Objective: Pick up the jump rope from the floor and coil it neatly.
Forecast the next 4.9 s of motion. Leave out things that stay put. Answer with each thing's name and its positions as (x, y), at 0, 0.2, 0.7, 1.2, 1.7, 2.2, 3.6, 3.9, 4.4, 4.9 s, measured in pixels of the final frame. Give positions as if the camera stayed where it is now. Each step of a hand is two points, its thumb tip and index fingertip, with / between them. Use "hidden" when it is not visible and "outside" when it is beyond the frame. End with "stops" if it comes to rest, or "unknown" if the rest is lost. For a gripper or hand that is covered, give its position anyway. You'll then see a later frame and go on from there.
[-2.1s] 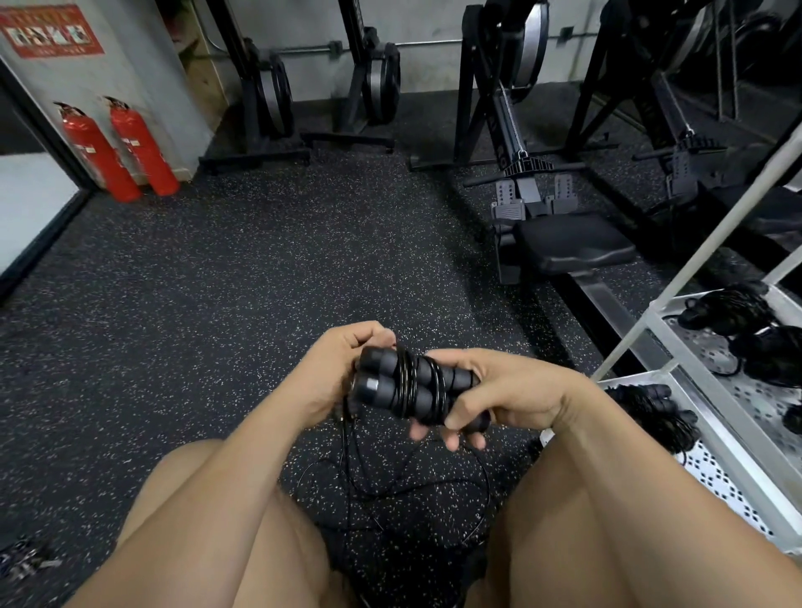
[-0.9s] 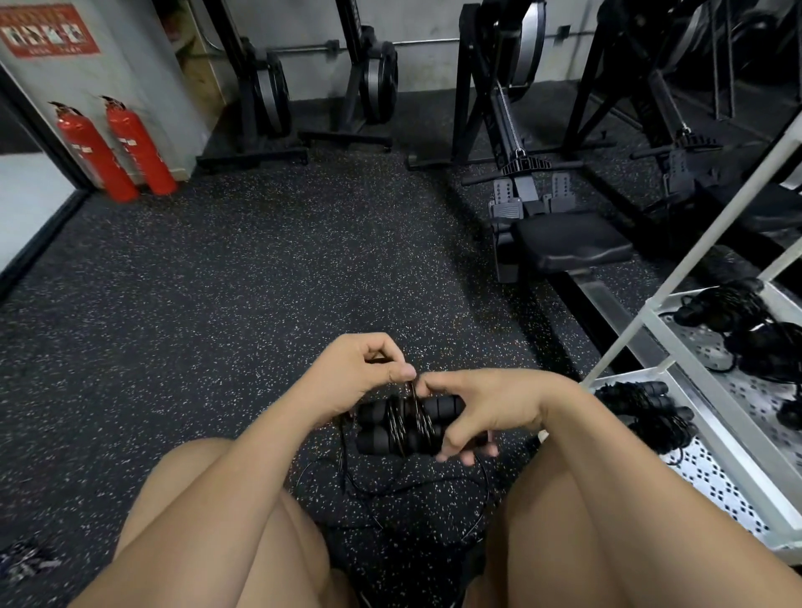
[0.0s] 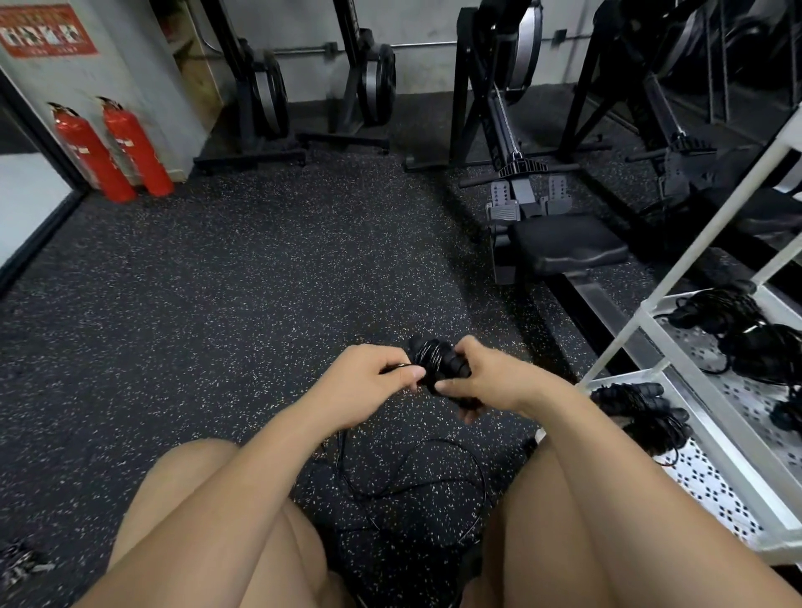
black jump rope: (436, 365) (403, 408) (405, 370) (435, 325) (403, 403) (379, 392) (430, 324) (417, 331) (418, 344) (446, 316)
left hand: (419, 370)/(412, 389) (417, 372)/(405, 379) (388, 370)/(397, 376) (423, 383)/(420, 408) (415, 389)/(407, 387) (393, 351)/(387, 364) (404, 354)/(404, 374) (394, 361)/(407, 372) (420, 381)/(423, 392) (424, 367)/(414, 370)
right hand: (442, 386)/(454, 364) (427, 430)/(423, 400) (438, 394)/(421, 374) (448, 338)/(467, 327) (428, 406)/(430, 383) (418, 391)/(410, 369) (422, 361)/(453, 328) (404, 366)/(425, 299) (414, 373)/(424, 351) (412, 330)/(445, 316)

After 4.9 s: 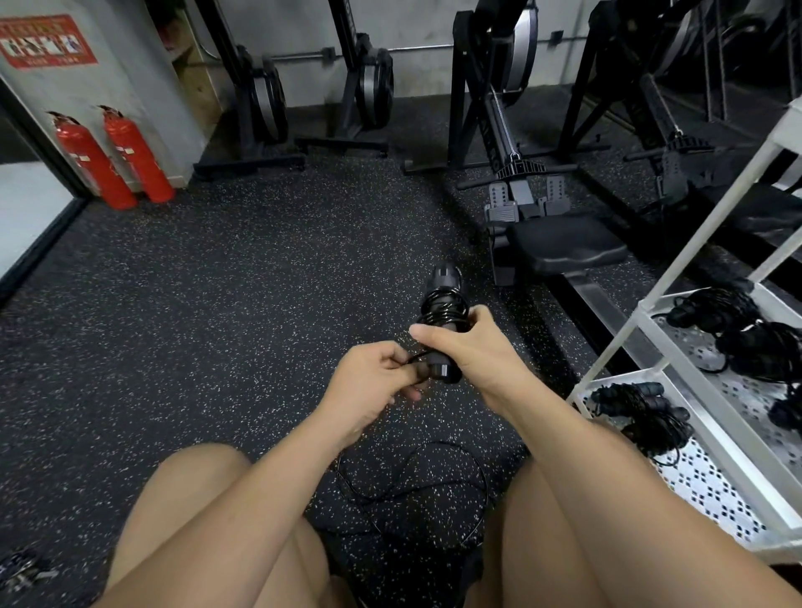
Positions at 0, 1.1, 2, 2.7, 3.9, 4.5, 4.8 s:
black jump rope: (444, 318) (454, 300) (434, 307) (424, 319) (444, 317) (441, 329) (448, 327)
left hand: (422, 370)/(412, 373) (419, 363)/(434, 355) (405, 366)/(394, 322) (396, 368)/(385, 336) (400, 352)/(404, 334) (411, 354)/(410, 351) (414, 352)/(414, 343)
right hand: (409, 334)/(443, 319) (404, 315)/(470, 286) (412, 323)/(450, 293) (410, 353)/(442, 299) (421, 330)/(452, 307) (421, 347)/(445, 322) (431, 345)/(449, 324)

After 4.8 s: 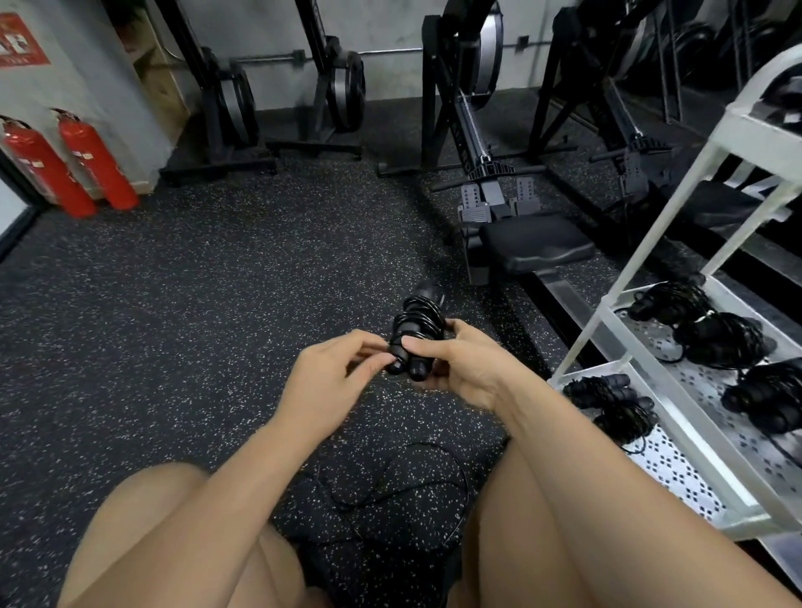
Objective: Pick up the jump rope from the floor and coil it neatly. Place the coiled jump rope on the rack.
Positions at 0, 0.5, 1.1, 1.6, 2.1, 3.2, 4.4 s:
black jump rope: (417, 330) (545, 374) (668, 443) (667, 444) (655, 443) hidden hidden
black jump rope: (373, 486) (373, 486) (373, 486) (373, 486) (373, 486) (322, 411) (396, 352)
left hand: (385, 356)/(386, 347) (414, 344)/(421, 341) (470, 355)/(478, 356) (457, 360)/(464, 360) (432, 372)/(438, 373) (348, 414)/(310, 403) (393, 368)/(390, 337)
right hand: (402, 348)/(420, 326) (528, 381)/(544, 367) (641, 446)/(662, 461) (652, 463)/(669, 473) (569, 410)/(572, 397) (406, 418)/(405, 413) (401, 364)/(390, 316)

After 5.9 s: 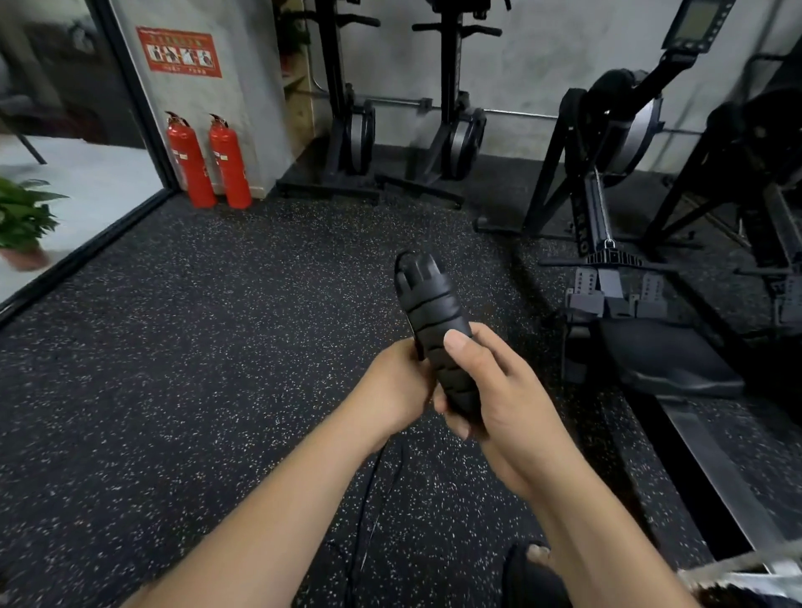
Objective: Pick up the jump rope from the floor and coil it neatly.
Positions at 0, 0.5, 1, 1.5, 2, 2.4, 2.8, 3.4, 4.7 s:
black jump rope: (439, 336) (473, 367) (511, 337) (449, 443) (535, 334) (512, 378) (484, 461) (505, 352) (462, 425)
left hand: (435, 359)/(451, 381) (449, 413)/(458, 424) (454, 394)/(451, 408) (440, 416)/(437, 406) (473, 354)/(479, 391) (485, 419)/(476, 438) (478, 466)/(447, 457) (444, 367)/(440, 407) (454, 371)/(422, 384)
right hand: (445, 343)/(431, 349) (481, 370)/(463, 374) (487, 360)/(511, 333) (457, 499)/(451, 439) (525, 355)/(522, 336) (481, 409)/(517, 380) (479, 508)/(485, 463) (525, 377)/(503, 369) (466, 402)/(490, 444)

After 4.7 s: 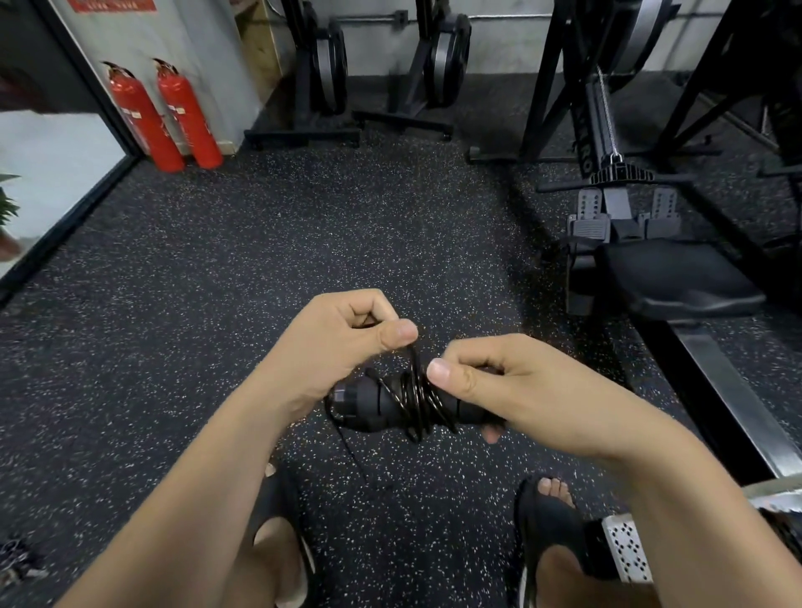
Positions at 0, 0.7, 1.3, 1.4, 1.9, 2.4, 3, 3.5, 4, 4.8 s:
black jump rope: (416, 402) (485, 263) (433, 368) (429, 382) (458, 282) (481, 313) (421, 388) (470, 272) (479, 335) (404, 335)
left hand: (421, 328)/(389, 345) (461, 326)/(464, 363) (440, 339)/(415, 344) (435, 343)/(407, 344) (420, 325)/(423, 357) (478, 379)/(464, 399) (426, 312)/(414, 339) (462, 334)/(469, 354) (463, 376)/(451, 402) (400, 340)/(410, 333)
right hand: (433, 365)/(468, 410) (517, 268)/(515, 275) (458, 338)/(462, 358) (450, 347)/(462, 375) (527, 269)/(495, 289) (491, 313)/(499, 305) (458, 321)/(475, 356) (534, 269)/(533, 284) (476, 338)/(490, 328) (480, 311)/(485, 335)

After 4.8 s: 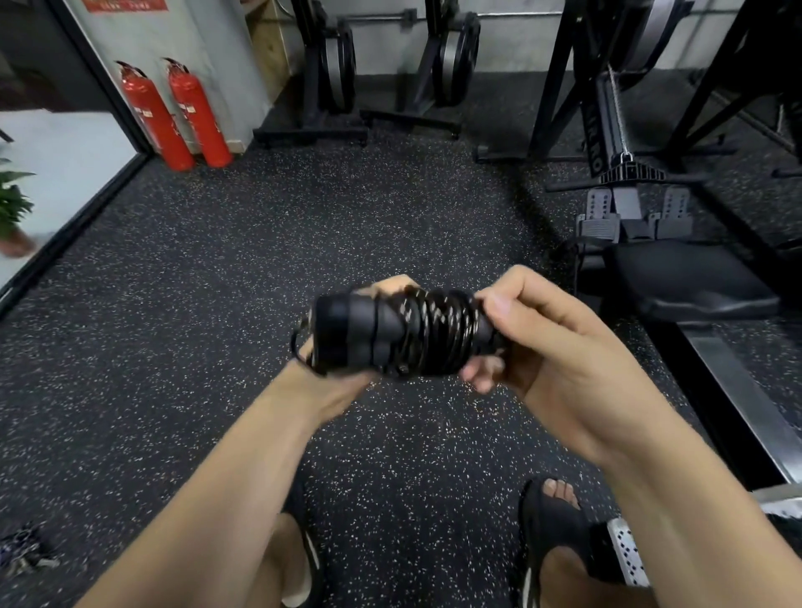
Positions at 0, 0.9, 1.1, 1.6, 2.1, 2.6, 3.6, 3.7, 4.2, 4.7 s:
black jump rope: (411, 332) (444, 293) (448, 292) (507, 280) (540, 266) (489, 289) (446, 326) (452, 318) (457, 308) (427, 307)
left hand: (407, 338)/(417, 331) (476, 329)/(474, 310) (473, 324)/(465, 296) (429, 314)/(455, 273) (462, 342)/(463, 339) (418, 310)/(424, 311) (385, 297)/(401, 297) (393, 286)/(406, 290) (404, 282)/(435, 295) (431, 294)/(439, 295)
right hand: (488, 309)/(492, 333) (475, 353)/(517, 339) (455, 362)/(498, 313) (477, 323)/(501, 291) (505, 297)/(529, 278) (464, 334)/(483, 280) (442, 384)/(432, 322) (441, 373)/(437, 319) (437, 367)/(438, 334) (455, 342)/(482, 288)

